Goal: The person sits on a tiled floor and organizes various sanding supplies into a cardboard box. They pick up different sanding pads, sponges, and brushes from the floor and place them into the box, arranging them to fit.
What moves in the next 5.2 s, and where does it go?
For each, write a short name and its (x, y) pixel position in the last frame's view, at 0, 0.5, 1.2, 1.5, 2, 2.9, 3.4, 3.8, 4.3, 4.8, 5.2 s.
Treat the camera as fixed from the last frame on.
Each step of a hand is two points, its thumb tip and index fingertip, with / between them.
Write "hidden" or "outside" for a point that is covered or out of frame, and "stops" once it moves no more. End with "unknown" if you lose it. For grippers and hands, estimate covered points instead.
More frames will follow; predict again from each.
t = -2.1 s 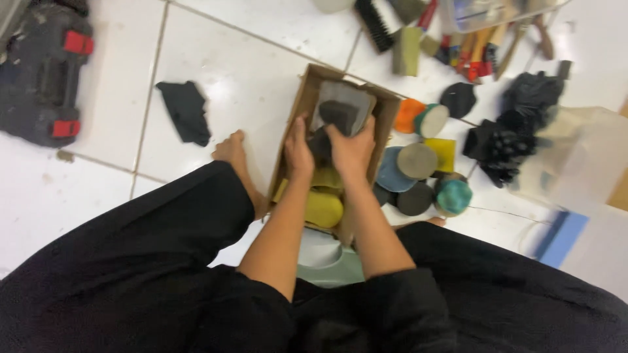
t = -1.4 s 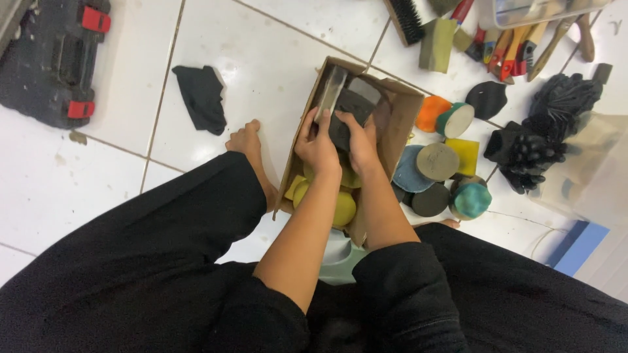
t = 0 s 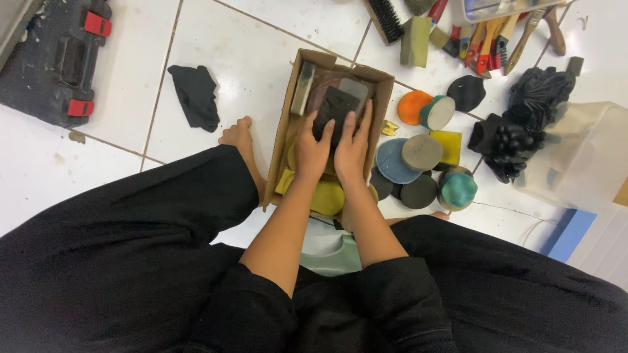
black sanding sponge block: (336, 113) (317, 104) (331, 92) (323, 88) (318, 105) stops
grey rectangular sanding block: (354, 95) (351, 97) (360, 91) (355, 91) (348, 115) stops
stained dark yellow sponge: (296, 157) (296, 157) (296, 157) (296, 157) (296, 157) (337, 81) (333, 83) (338, 86) stops
bright yellow peanut-shaped sponge: (319, 196) (319, 196) (319, 196) (319, 196) (319, 196) (319, 196) (319, 196) (312, 193) (331, 128) (338, 64) (340, 68)
left hand: (331, 119)/(315, 112) (309, 104)/(296, 97) (318, 103)/(305, 83) (319, 109)/(301, 84) (314, 106)/(309, 96) (311, 123)/(325, 91) (306, 120)/(318, 91) (295, 198)/(297, 183) (324, 121)/(322, 97) (322, 74)/(328, 67) (319, 81)/(329, 66)
right hand: (353, 111)/(373, 100) (352, 129)/(372, 86) (348, 137)/(352, 91) (342, 133)/(332, 96) (346, 167)/(336, 134) (344, 108)/(357, 79) (354, 125)/(356, 86) (330, 205)/(327, 180) (353, 127)/(356, 106) (358, 92)/(358, 61) (350, 93)/(356, 63)

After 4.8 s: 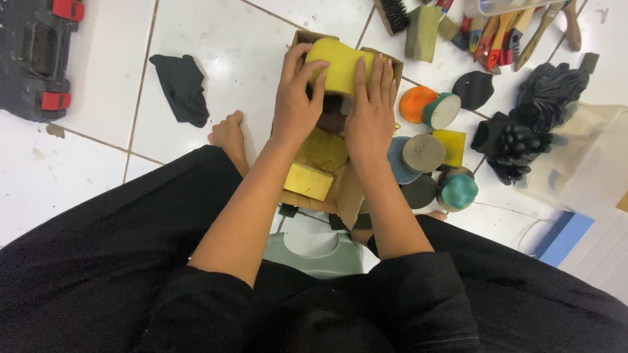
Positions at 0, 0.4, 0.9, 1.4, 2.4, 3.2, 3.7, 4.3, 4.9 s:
cardboard box: (334, 126) (334, 126) (334, 126) (334, 126) (334, 126) (334, 126) (334, 126) (326, 137) (349, 106)
bright yellow peanut-shaped sponge: (341, 67) (342, 70) (322, 150) (312, 144) (322, 148) (315, 157) (303, 181) (296, 170) (312, 128)
left hand: (321, 74)/(328, 65) (318, 80)/(329, 63) (314, 138)/(315, 112) (304, 136)/(299, 116) (310, 133)/(295, 114) (313, 155)/(309, 132) (303, 129)/(314, 121) (283, 97)/(279, 103) (287, 119)/(284, 120)
right hand: (361, 91)/(362, 58) (352, 92)/(359, 60) (333, 177)/(332, 146) (319, 165)/(310, 139) (320, 168)/(354, 145) (318, 174)/(335, 137) (306, 198)/(308, 155) (314, 193)/(302, 147) (327, 153)/(335, 105)

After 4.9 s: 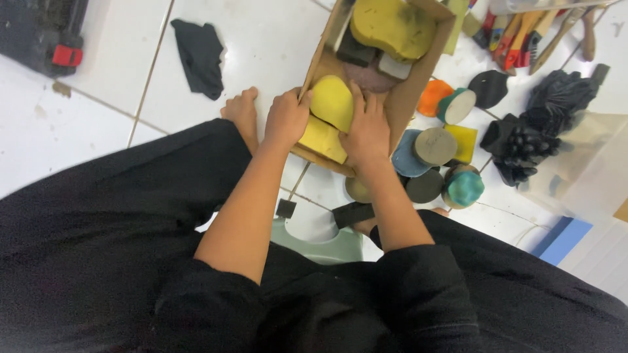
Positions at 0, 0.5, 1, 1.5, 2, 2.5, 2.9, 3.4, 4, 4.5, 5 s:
cardboard box: (373, 83) (380, 79) (351, 79) (348, 64) (349, 64) (346, 78) stops
stained dark yellow sponge: (392, 25) (392, 25) (392, 25) (392, 25) outside (358, 79) (351, 109) (345, 126) (346, 128) (346, 134) (355, 130)
bright yellow peanut-shaped sponge: (334, 102) (332, 96) (313, 107) (312, 111) (311, 108) (312, 109) (317, 119) (319, 129) (315, 136) (316, 140) (325, 148)
left hand: (308, 92)/(303, 94) (308, 88)/(305, 88) (291, 90)/(294, 96) (302, 100)/(287, 94) (302, 103)/(289, 93) (299, 100)/(286, 59) (322, 113)/(327, 88) (325, 111)/(328, 93) (322, 100)/(315, 109) (327, 105)/(318, 109) (333, 108)/(324, 114)
right hand: (343, 132)/(357, 83) (332, 127)/(355, 81) (304, 132)/(332, 102) (332, 118)/(328, 105) (361, 23)/outside (354, 106)/(364, 104) (335, 120)/(352, 126) (339, 118)/(356, 104) (339, 107)/(362, 99) (337, 112)/(359, 102) (361, 125)/(375, 116)

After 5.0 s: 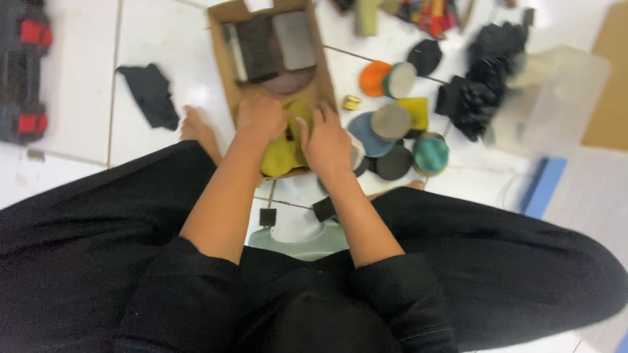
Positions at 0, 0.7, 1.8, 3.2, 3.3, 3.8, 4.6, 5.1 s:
stained dark yellow sponge: (301, 126) (299, 138) (299, 138) (307, 113) (310, 116) (301, 136) (304, 106) (271, 66)
bright yellow peanut-shaped sponge: (277, 149) (273, 149) (273, 149) (270, 110) (279, 101) (271, 91) (282, 104) (277, 106)
round grey-beige sanding pad: (391, 122) (391, 118) (261, 89) (304, 139) (301, 140) (298, 159) (306, 132) (296, 89)
left hand: (279, 112)/(274, 120) (372, 137)/(375, 139) (254, 103)/(229, 84) (281, 121)/(289, 86) (283, 119)/(290, 81) (292, 118)/(321, 94) (278, 135)/(272, 89) (284, 129)/(266, 89)
right hand: (298, 118)/(313, 107) (397, 125)/(418, 121) (259, 90)/(276, 76) (289, 157)/(315, 116) (283, 155)/(318, 119) (286, 178)/(308, 138) (286, 153)/(321, 109) (288, 117)/(284, 55)

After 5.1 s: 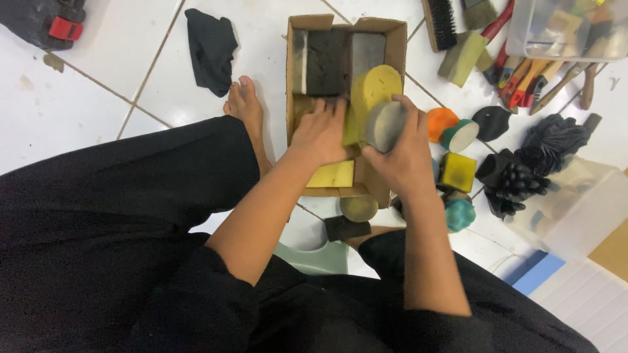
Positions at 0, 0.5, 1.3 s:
stained dark yellow sponge: (376, 96) (365, 109) (319, 136)
bright yellow peanut-shaped sponge: (350, 126) (340, 151) (312, 204)
round grey-beige sanding pad: (386, 126) (378, 141) (343, 141)
left hand: (346, 150)/(344, 102) (330, 170)/(330, 113) (312, 208)/(338, 184)
right hand: (369, 152)/(398, 94) (365, 167)/(387, 109) (348, 152)/(341, 132)

